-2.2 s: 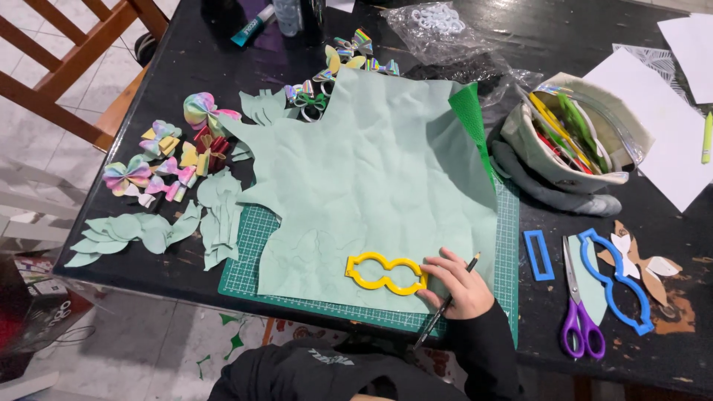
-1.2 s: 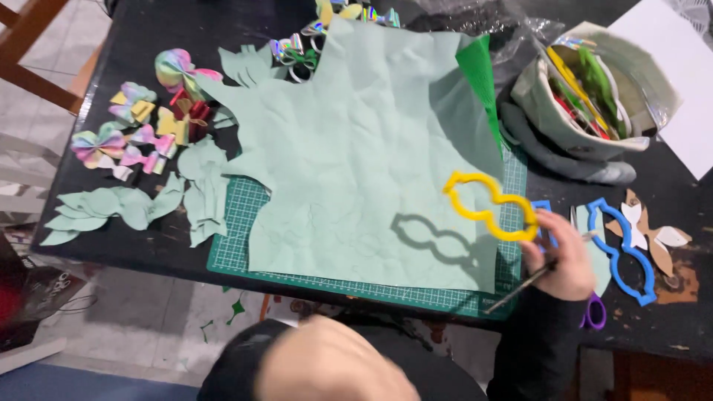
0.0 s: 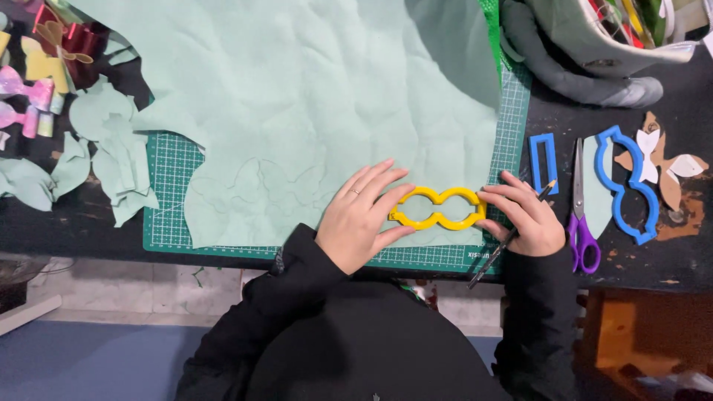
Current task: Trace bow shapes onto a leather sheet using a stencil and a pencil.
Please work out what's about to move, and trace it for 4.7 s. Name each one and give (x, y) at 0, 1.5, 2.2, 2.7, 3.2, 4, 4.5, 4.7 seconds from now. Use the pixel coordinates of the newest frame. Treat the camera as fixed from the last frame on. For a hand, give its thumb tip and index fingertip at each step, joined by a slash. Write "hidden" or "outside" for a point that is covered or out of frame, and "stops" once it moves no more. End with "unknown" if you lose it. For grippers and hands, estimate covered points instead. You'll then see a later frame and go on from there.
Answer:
black pencil: (510, 236) (505, 235) (506, 234) (509, 233) (595, 263) (482, 235) (480, 227) (481, 216)
right hand: (477, 223)/(484, 192) (472, 219)/(482, 189) (473, 219)/(481, 191) (475, 219)/(480, 192) (550, 214)/(537, 203) (420, 206)/(444, 208) (415, 205)/(436, 204) (417, 205)/(437, 203)

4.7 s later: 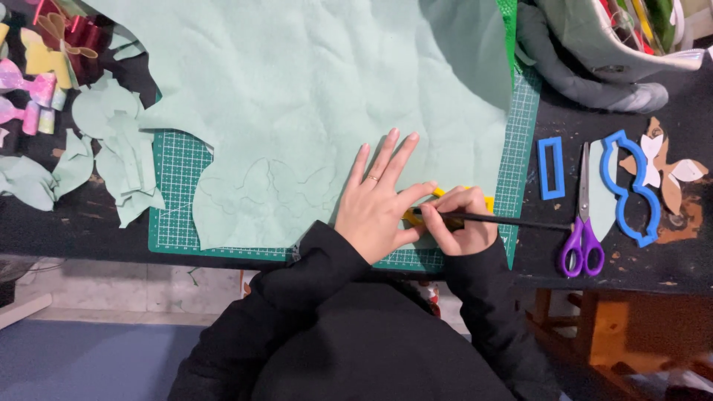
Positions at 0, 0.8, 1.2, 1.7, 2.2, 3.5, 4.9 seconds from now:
black pencil: (492, 219) (509, 185) (515, 169) (520, 166) (534, 178) (521, 241) (501, 230)
left hand: (417, 228)/(428, 189) (427, 226)/(431, 189) (429, 226)/(430, 188) (430, 226)/(431, 188) (429, 226)/(431, 190) (429, 227)/(432, 189) (457, 228)/(469, 188)
right hand: (426, 207)/(447, 205) (446, 200)/(467, 197) (454, 191)/(473, 187) (458, 187)/(478, 184) (467, 187)/(487, 185) (457, 204)/(479, 208) (465, 222)/(481, 187)

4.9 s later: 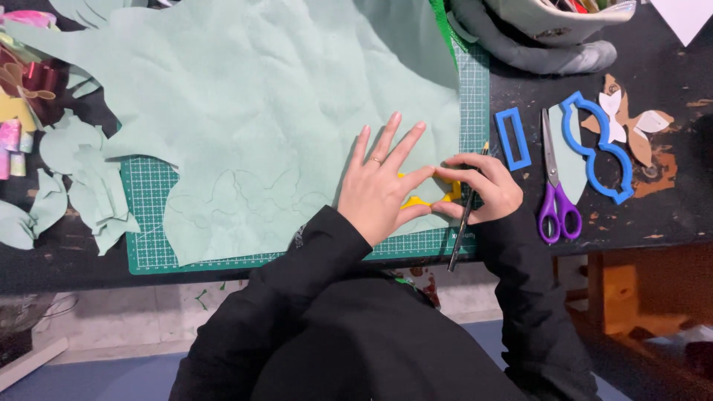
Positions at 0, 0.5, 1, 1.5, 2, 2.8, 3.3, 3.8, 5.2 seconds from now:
yellow bow stencil: (418, 189) (417, 192) (417, 190) (414, 189) (415, 191) (414, 189) (414, 189) (414, 188) (540, 181)
black pencil: (468, 207) (513, 176) (500, 191) (518, 205) (523, 200) (505, 194) (517, 148) (519, 144) (573, 256)
left hand: (425, 211)/(429, 171) (426, 212)/(426, 175) (425, 207)/(425, 174) (422, 209)/(422, 176) (424, 210)/(423, 176) (421, 207)/(423, 173) (423, 208)/(424, 173) (422, 209)/(424, 174) (314, 317)/(301, 314)
right hand: (434, 205)/(442, 168) (455, 181)/(470, 170) (439, 185)/(461, 178) (454, 179)/(479, 181) (460, 180)/(484, 184) (440, 189)/(461, 188) (453, 174)/(473, 168) (457, 169)/(478, 163) (550, 216)/(581, 208)

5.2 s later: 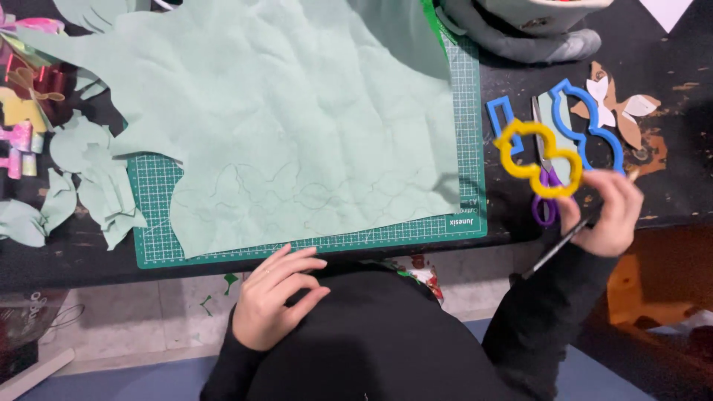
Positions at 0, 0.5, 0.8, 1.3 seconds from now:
yellow bow stencil: (539, 158) (517, 194) (567, 111) (550, 80)
black pencil: (577, 228) (552, 255) (621, 178) (618, 133)
left hand: (325, 293)/(313, 289) (301, 293)/(293, 293) (303, 287)/(294, 287) (319, 277)/(309, 275)
right hand: (551, 191)/(581, 180) (539, 223)/(566, 213) (600, 150)/(629, 139) (607, 99)/(621, 85)

